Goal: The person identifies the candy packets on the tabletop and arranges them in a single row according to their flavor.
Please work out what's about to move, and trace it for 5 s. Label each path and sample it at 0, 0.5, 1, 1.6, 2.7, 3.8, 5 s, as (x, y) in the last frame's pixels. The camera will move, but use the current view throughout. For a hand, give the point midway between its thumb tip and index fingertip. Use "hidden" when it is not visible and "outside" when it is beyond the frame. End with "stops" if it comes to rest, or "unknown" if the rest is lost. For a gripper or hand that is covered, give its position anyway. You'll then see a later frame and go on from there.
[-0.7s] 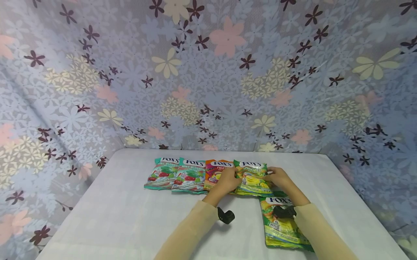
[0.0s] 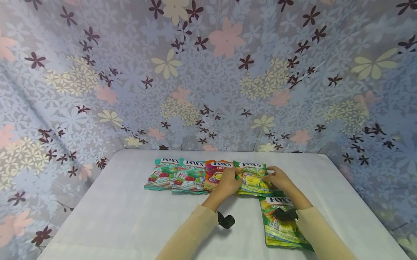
green Fox's Spring Tea candy packet: (285, 221) (285, 221) (285, 221) (286, 219) (289, 229) (270, 220) (244, 200)
left hand: (246, 174) (257, 187) (264, 201) (268, 208) (273, 216) (257, 208) (231, 191)
right hand: (269, 173) (273, 176) (290, 183) (301, 206) (306, 216) (287, 207) (262, 187)

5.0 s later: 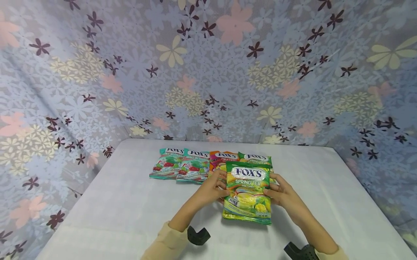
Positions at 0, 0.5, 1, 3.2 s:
green Fox's Spring Tea candy packet: (248, 193) (246, 192) (247, 192) (290, 174)
right hand: (267, 180) (265, 179) (266, 179) (308, 167)

